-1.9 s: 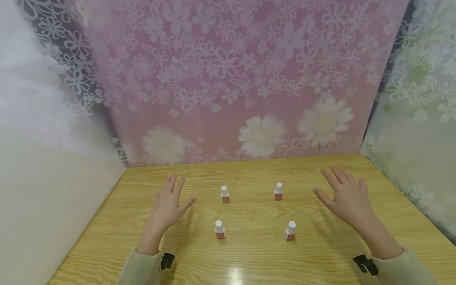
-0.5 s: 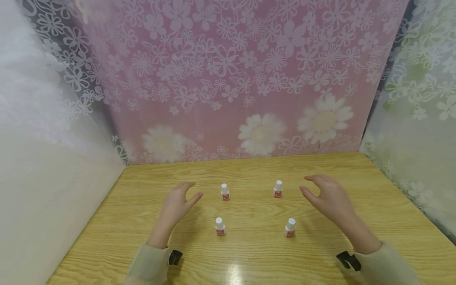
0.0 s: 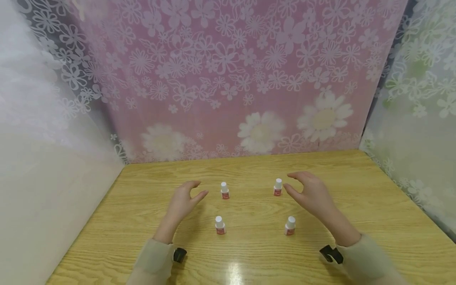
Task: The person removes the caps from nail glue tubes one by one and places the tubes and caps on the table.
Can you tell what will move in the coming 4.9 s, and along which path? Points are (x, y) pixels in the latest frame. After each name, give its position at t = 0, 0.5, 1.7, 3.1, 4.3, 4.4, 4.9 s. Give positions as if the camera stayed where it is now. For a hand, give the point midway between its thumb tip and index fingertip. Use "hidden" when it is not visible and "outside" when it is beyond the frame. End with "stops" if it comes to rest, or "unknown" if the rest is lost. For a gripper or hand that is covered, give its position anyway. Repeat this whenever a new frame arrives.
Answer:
left hand: (210, 186) (215, 184) (226, 186) (232, 193) stops
right hand: (290, 181) (272, 180) (239, 175) (227, 185) stops

